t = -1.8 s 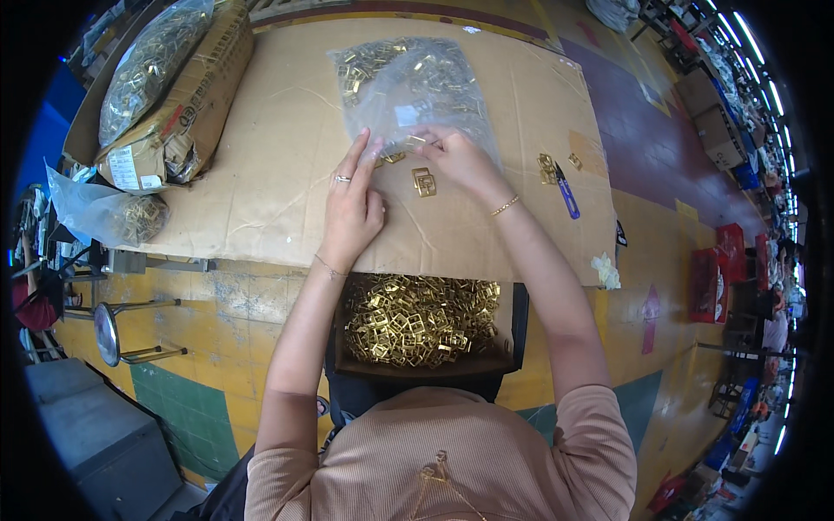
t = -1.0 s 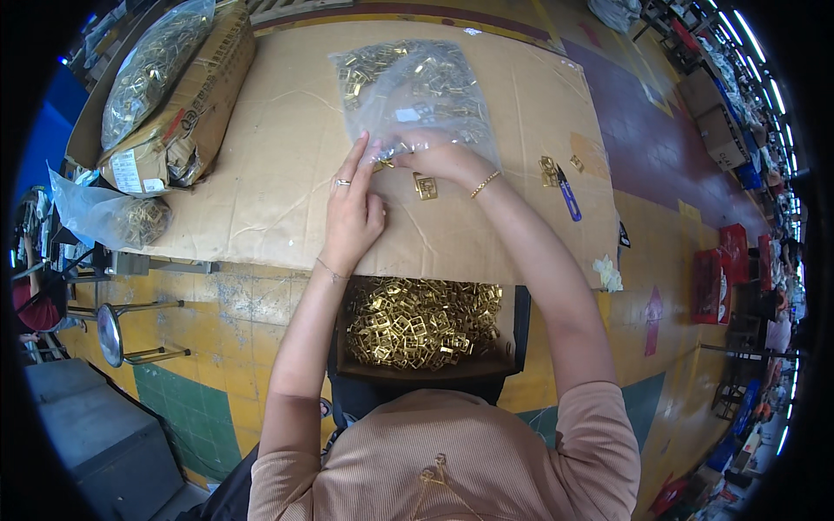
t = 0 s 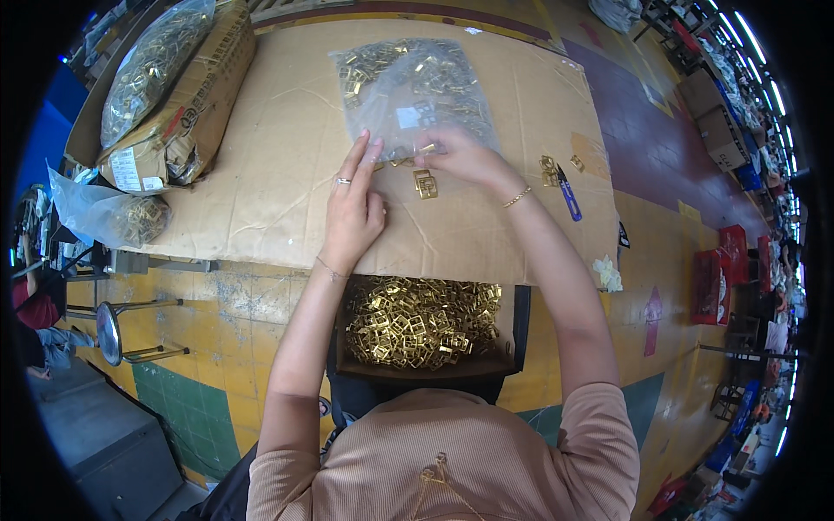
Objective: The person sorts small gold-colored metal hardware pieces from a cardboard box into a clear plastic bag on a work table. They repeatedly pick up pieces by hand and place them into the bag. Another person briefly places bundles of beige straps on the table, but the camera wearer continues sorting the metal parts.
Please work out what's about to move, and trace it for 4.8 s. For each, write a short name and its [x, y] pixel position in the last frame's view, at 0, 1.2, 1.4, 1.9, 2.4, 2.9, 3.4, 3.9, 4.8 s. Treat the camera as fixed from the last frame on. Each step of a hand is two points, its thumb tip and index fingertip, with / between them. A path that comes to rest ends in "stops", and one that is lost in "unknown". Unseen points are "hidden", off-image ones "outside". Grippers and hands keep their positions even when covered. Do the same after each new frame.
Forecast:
handful of gold buckles: hidden hidden hidden hidden hidden [446, 185] [473, 210] [457, 238] [460, 239]
right hand: [413, 164]/[412, 148] [389, 159]/[397, 123] [380, 159]/[387, 126] [394, 221]/[383, 194] [434, 115]/[447, 92] [447, 177]/[448, 147] [480, 222]/[480, 192] [463, 253]/[469, 225] [483, 244]/[482, 237]

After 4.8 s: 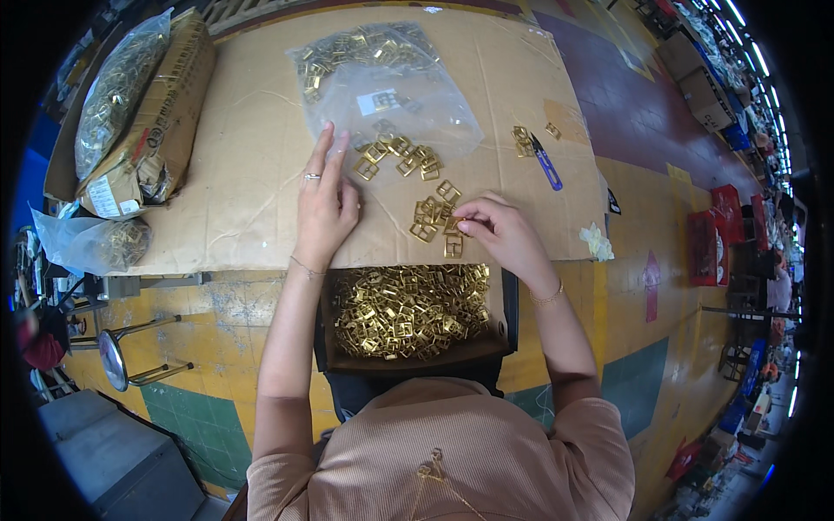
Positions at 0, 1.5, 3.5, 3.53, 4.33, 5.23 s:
right hand: [460, 225]/[459, 217] [453, 240]/[451, 234] [443, 173]/[424, 146] [444, 175]/[425, 148] [397, 306]/[387, 253] [412, 167]/[398, 138]

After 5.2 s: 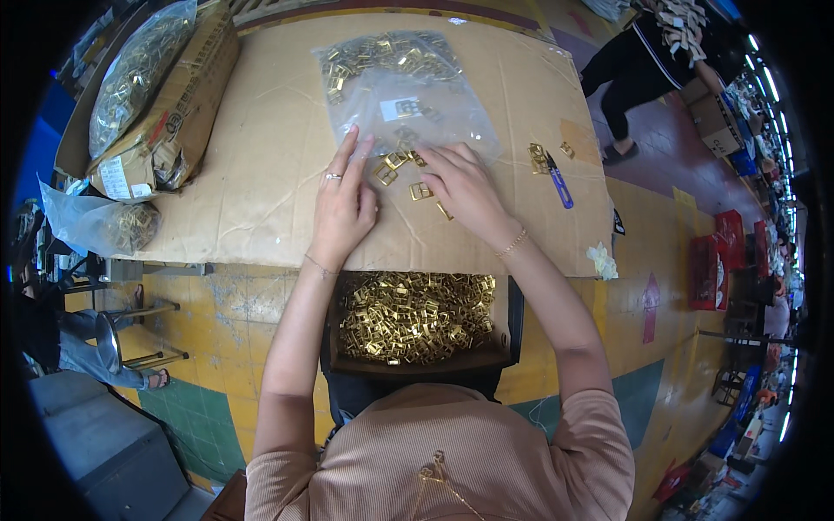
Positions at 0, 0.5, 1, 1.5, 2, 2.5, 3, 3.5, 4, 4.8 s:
small bunch of gold buckles: hidden hidden hidden [435, 176] [431, 196] [448, 217] [411, 273] hidden hidden hidden
right hand: [429, 175]/[418, 146] [421, 214]/[420, 178] [412, 178]/[401, 145] [426, 183]/[408, 142] [434, 179]/[423, 158] [452, 199]/[443, 184] [408, 244]/[398, 209] [398, 140]/[395, 112] [403, 148]/[388, 130] [387, 154]/[384, 131]

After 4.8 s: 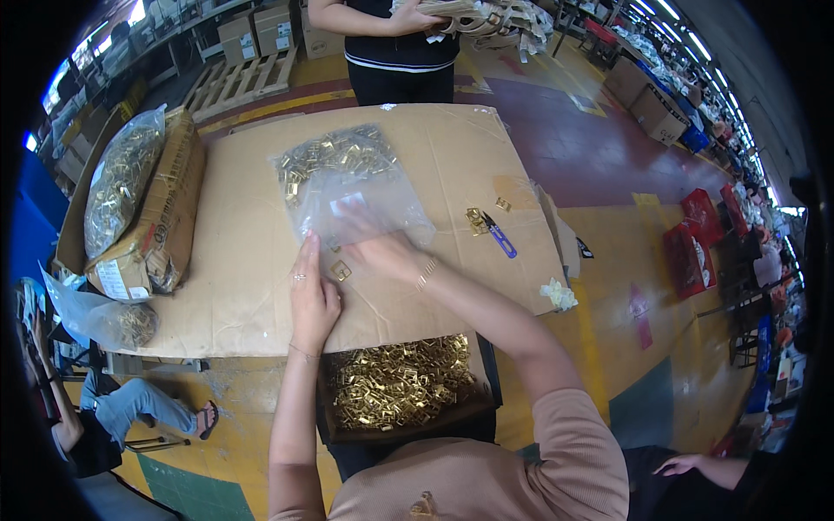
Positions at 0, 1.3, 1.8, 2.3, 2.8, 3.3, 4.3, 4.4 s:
small bunch of gold buckles: hidden [381, 262] [376, 267] [371, 280] [373, 286] stops
left hand: [320, 281]/[313, 235] [325, 279]/[312, 232] [325, 278]/[311, 232] [324, 277]/[313, 232] [324, 278]/[313, 232] [328, 279]/[329, 241] stops
right hand: [346, 246]/[340, 225] [394, 257]/[389, 247] [388, 260]/[375, 247] [378, 298]/[369, 270] [382, 302]/[372, 279] stops

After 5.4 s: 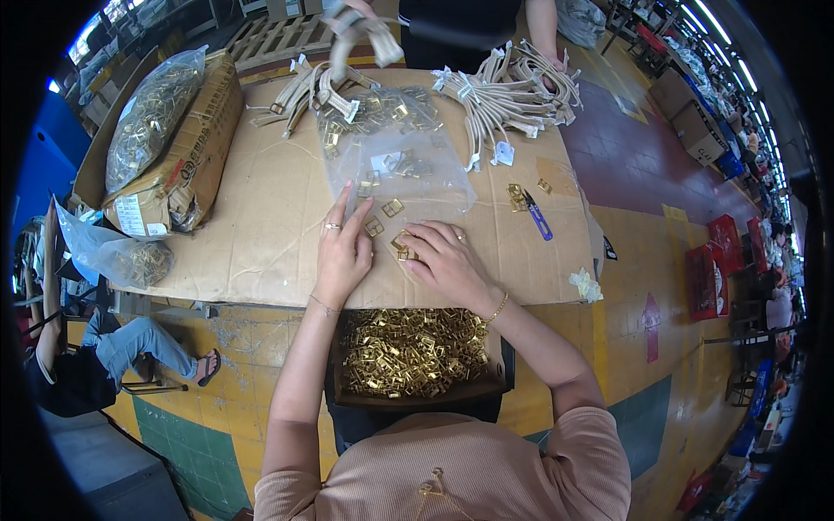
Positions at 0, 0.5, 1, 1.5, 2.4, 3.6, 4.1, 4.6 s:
left hand: [354, 232]/[371, 198] [356, 232]/[370, 198] [355, 232]/[369, 198] [356, 232]/[367, 198] [354, 231]/[352, 187] stops
right hand: [409, 264]/[405, 241] [406, 268]/[407, 221] [401, 282]/[405, 217] [402, 289]/[399, 255] [364, 214]/[367, 199] [388, 191]/[388, 164] [406, 213]/[400, 196] [408, 220]/[407, 201]

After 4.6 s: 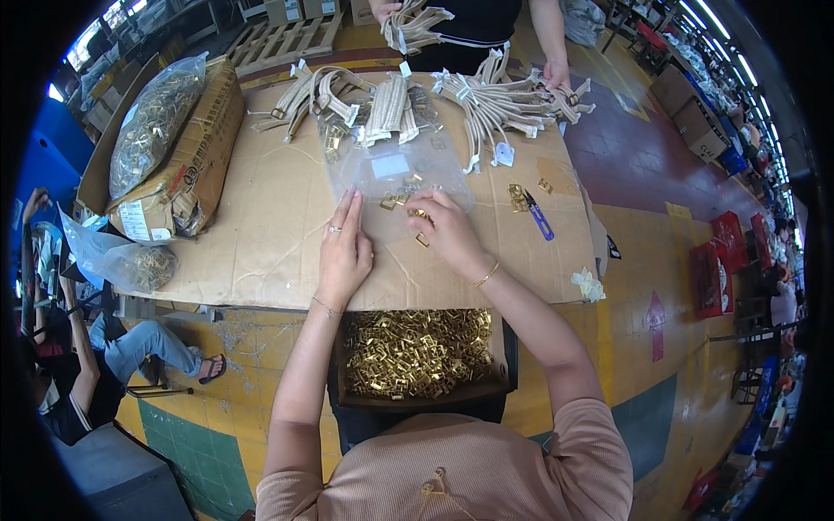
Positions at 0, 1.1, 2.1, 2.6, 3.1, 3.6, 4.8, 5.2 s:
clump of gold buckles: [418, 214] [438, 206] [456, 221] [457, 219] [461, 224] [456, 225] hidden hidden
left hand: [358, 236]/[357, 192] [359, 237]/[363, 195] [361, 239]/[366, 198] [364, 238]/[369, 196] [362, 241]/[367, 199] [355, 238]/[366, 198] [460, 291]/[513, 193] [452, 299]/[500, 205]
right hand: [409, 222]/[408, 203] [440, 188]/[433, 181] [450, 185]/[439, 199] [452, 185]/[437, 197] [446, 189]/[435, 204] [450, 189]/[440, 207] [423, 238]/[423, 217] [406, 339]/[398, 320]

